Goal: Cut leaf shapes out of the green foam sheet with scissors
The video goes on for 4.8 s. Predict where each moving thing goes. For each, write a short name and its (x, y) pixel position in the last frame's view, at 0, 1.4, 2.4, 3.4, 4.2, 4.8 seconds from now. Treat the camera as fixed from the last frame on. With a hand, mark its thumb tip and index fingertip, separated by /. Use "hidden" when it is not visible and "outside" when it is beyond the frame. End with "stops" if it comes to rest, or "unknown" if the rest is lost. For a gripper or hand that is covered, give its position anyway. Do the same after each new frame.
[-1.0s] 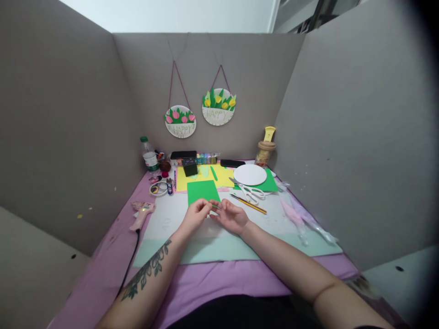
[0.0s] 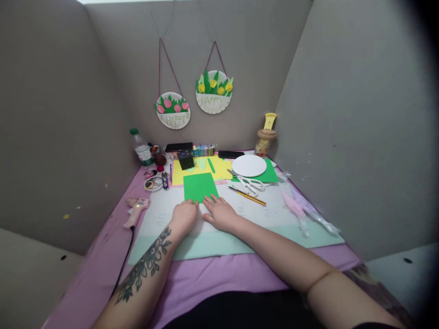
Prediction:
yellow and black craft knife: (248, 196) (243, 192) (228, 199) (228, 201) (228, 202) (230, 199)
left hand: (194, 209)/(195, 207) (190, 202)/(193, 205) (198, 205)/(206, 202) (198, 203)/(205, 202) (194, 204)/(202, 200) (193, 204)/(200, 201)
right hand: (203, 215)/(203, 200) (243, 190)/(241, 188) (228, 199)/(224, 199) (229, 199)/(225, 200) (229, 200)/(225, 201) (228, 197)/(224, 197)

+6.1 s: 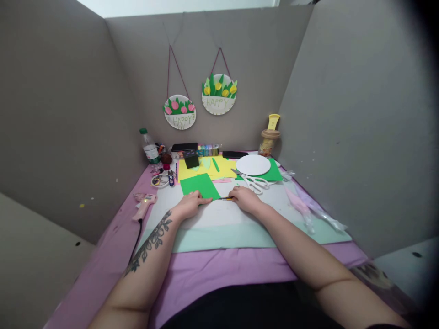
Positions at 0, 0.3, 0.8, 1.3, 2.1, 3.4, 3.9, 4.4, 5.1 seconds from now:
yellow and black craft knife: (234, 198) (232, 199) (230, 201) (229, 201) (223, 201) (206, 208) (200, 214) (234, 191) (240, 191)
left hand: (199, 203)/(211, 201) (199, 203)/(212, 201) (202, 203)/(209, 203) (199, 206)/(204, 205) (196, 206)/(202, 206) (193, 206)/(203, 207) (192, 206)/(202, 206) (200, 207)/(198, 207) (207, 197)/(206, 199)
right hand: (234, 199)/(230, 199) (230, 200)/(227, 201) (231, 201)/(228, 201) (230, 200)/(227, 201) (224, 202)/(221, 203) (208, 209)/(207, 209) (203, 213)/(201, 213) (232, 190)/(230, 187) (213, 197)/(212, 199)

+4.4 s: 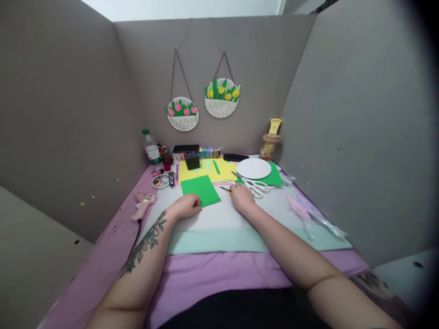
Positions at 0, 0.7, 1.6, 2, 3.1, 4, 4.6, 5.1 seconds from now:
white scissors: (252, 186) (252, 186) (252, 186) (252, 186) (252, 186) (252, 186) (249, 184) (251, 169)
narrow green foam strip: hidden (210, 202) (211, 187) (220, 181) (203, 190) (192, 185) (189, 184) (198, 169)
left hand: (200, 208)/(197, 208) (208, 199)/(206, 201) (194, 191)/(195, 193) (197, 191)/(196, 196) (192, 181)/(192, 184) (202, 186)/(198, 194) (199, 185)/(195, 194) (206, 167)/(205, 175)
right hand: (232, 193)/(231, 190) (213, 199)/(212, 201) (235, 183)/(233, 184) (235, 182)/(234, 185) (220, 197)/(221, 201) (228, 191)/(228, 195) (254, 191)/(255, 187) (251, 175)/(253, 174)

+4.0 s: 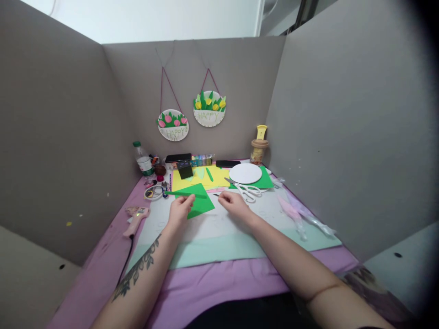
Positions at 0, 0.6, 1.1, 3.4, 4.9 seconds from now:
white scissors: (245, 190) (242, 189) (242, 175) (211, 200) (208, 199)
narrow green foam strip: (185, 195) (183, 194) (190, 178) (183, 177) (182, 176)
left hand: (195, 195)/(192, 203) (193, 195)/(188, 204) (198, 177)/(197, 184) (197, 183)/(190, 185) (193, 182)/(192, 186)
right hand: (222, 198)/(222, 203) (248, 196)/(249, 192) (243, 181)/(245, 180) (214, 216)/(212, 211) (214, 217)/(215, 213)

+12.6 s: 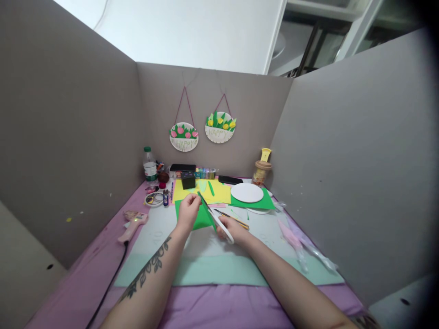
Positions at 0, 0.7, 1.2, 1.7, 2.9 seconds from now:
white scissors: (214, 215) (216, 215) (217, 215) (222, 210) (230, 212)
narrow green foam strip: (204, 209) (207, 213) (205, 215) hidden (213, 210)
right hand: (219, 234)/(218, 231) (220, 232)/(220, 230) (221, 230)/(223, 228) (221, 221)/(226, 221) (216, 218)/(216, 219)

